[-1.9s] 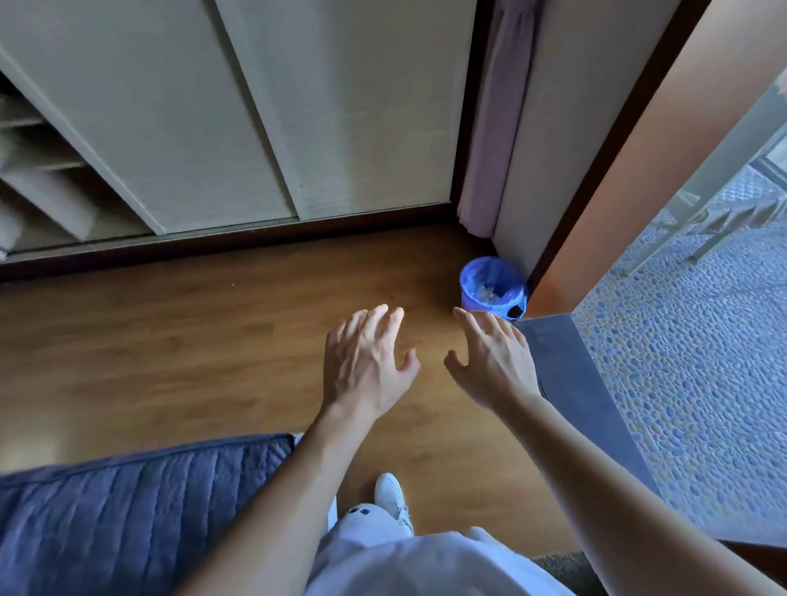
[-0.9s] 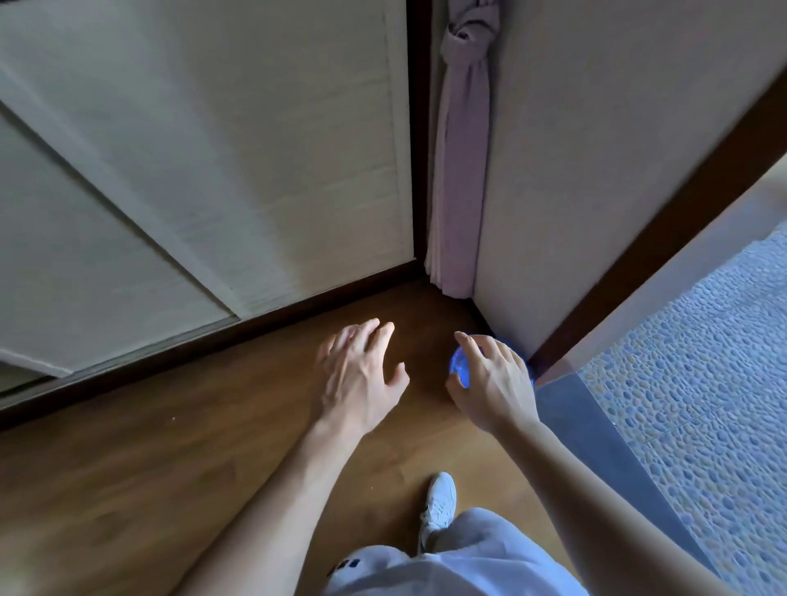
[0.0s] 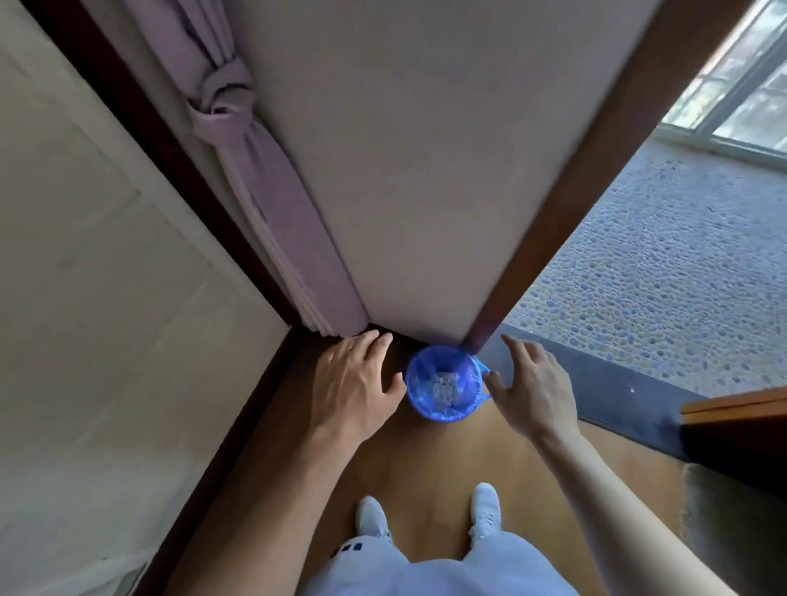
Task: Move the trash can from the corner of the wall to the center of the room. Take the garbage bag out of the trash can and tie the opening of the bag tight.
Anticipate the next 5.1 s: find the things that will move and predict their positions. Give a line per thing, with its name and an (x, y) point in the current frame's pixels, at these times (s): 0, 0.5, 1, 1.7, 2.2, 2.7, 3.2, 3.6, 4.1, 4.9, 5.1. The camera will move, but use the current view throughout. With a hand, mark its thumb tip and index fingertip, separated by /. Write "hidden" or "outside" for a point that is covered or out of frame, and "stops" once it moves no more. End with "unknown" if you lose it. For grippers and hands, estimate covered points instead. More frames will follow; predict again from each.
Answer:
blue plastic garbage bag: (444, 383) (444, 383) (444, 383) (444, 383) (446, 390) (446, 394) (447, 396) stops
left hand: (395, 376)/(383, 338) (414, 397)/(406, 367) (423, 413)/(417, 390) (419, 386)/(418, 376) (406, 387)/(396, 379) (412, 370)/(414, 376) (425, 372)/(429, 374) (438, 375)/(441, 378) (431, 384)/(436, 378) (448, 401)/(448, 370) (445, 380)/(449, 391)
right hand: (491, 380)/(504, 343) (515, 410)/(530, 376) (487, 407)/(496, 389) (481, 385)/(487, 377) (488, 392)/(498, 382) (488, 378)/(488, 385) (482, 373)/(476, 374) (472, 370)/(468, 366) (466, 399)/(464, 383) (441, 380)/(445, 388) (443, 381)/(445, 378)

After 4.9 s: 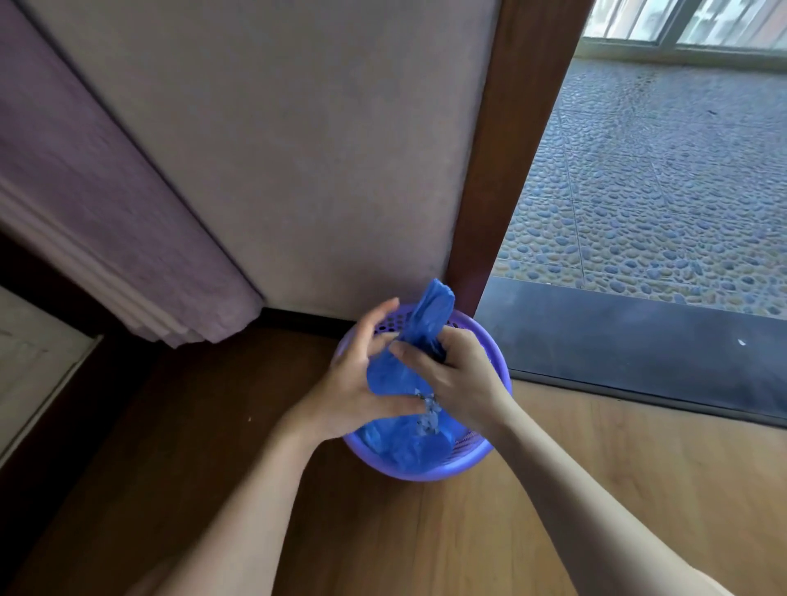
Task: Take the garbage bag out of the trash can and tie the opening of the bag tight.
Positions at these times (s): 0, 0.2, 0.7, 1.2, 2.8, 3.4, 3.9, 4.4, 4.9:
blue plastic garbage bag: (409, 399) (414, 403) (414, 399) (406, 403) (433, 408) (424, 418) (426, 411) stops
left hand: (428, 399)/(411, 316) (409, 351)/(424, 373) (331, 326)/(339, 352) (348, 329)/(362, 352) (416, 380)/(437, 336) (443, 387)/(435, 374) (442, 380)/(439, 377) (424, 374)/(424, 323) (425, 362)/(420, 363)
right hand: (395, 345)/(413, 367) (402, 347)/(406, 340) (527, 371)/(523, 332) (441, 337)/(433, 358) (461, 321)/(451, 338) (442, 373)/(425, 352) (440, 357)/(443, 354) (423, 347)/(427, 342) (408, 393)/(425, 383)

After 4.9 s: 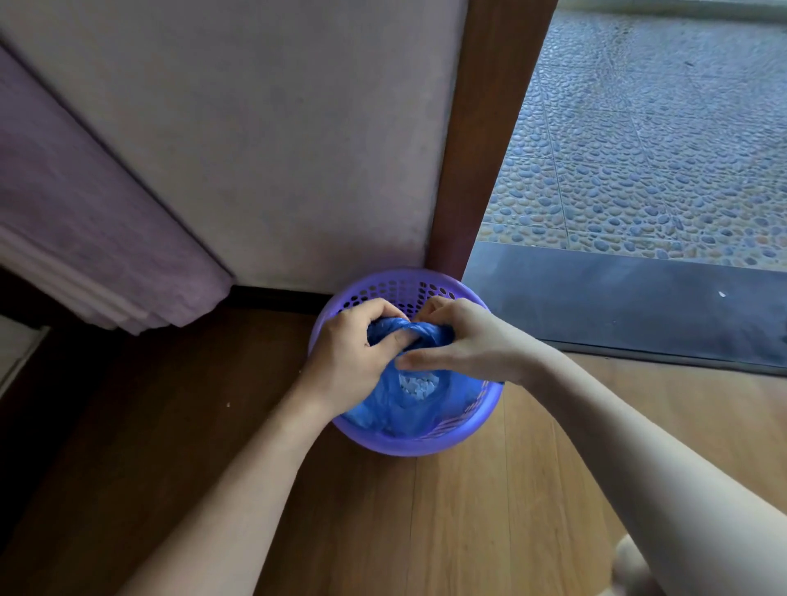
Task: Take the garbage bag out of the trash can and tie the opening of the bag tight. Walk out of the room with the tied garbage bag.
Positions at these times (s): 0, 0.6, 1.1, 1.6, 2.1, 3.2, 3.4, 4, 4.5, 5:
blue plastic garbage bag: (411, 385) (397, 381) (398, 376) (392, 370) (393, 380) (414, 344) (437, 220) hidden hidden hidden
left hand: (413, 329)/(407, 331) (401, 320)/(409, 340) (377, 320)/(362, 349) (320, 293)/(303, 327) (275, 332)/(259, 351) (379, 239)/(387, 257) (361, 66)/(378, 110) unknown
right hand: (396, 365)/(414, 353) (420, 339)/(412, 323) (434, 306)/(478, 329) (483, 272)/(497, 299) (524, 311)/(539, 319) (456, 231)/(453, 278) (515, 57)/(487, 101) unknown

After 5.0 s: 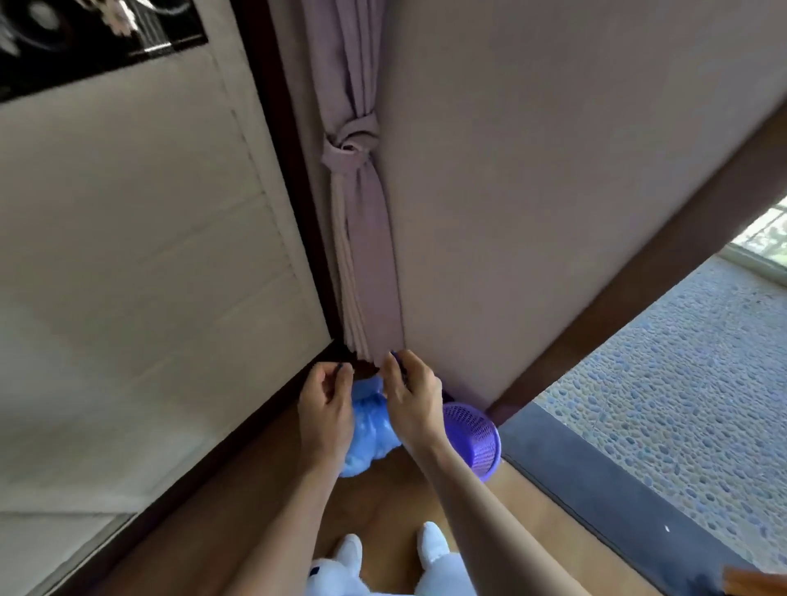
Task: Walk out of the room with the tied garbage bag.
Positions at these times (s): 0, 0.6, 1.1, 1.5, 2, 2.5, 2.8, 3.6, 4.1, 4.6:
blue plastic garbage bag: (368, 428) (272, 560) outside outside hidden hidden hidden hidden hidden hidden
left hand: (344, 369)/(350, 377) (188, 549)/(207, 557) outside unknown
right hand: (388, 357)/(388, 383) (231, 471)/(254, 496) outside outside unknown

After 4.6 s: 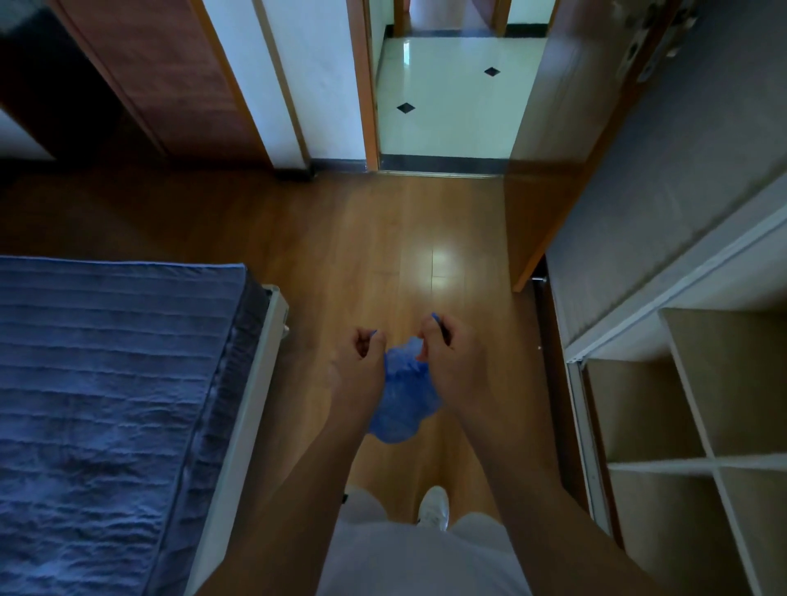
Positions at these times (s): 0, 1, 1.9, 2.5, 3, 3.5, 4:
blue plastic garbage bag: (405, 391) (385, 156) (397, 55) (371, 46) (348, 28) (352, 80) (354, 92)
left hand: (378, 334)/(385, 345) (369, 128)/(373, 140) (380, 37)/(384, 43) (353, 22)/(357, 30) (337, 24)/(339, 26) (343, 72)/(344, 72) (349, 88)/(344, 89)
right hand: (428, 317)/(418, 338) (409, 117)/(404, 133) (406, 23)/(405, 33) (380, 12)/(379, 20) (362, 16)/(359, 21) (361, 68)/(358, 68) (361, 83)/(363, 87)

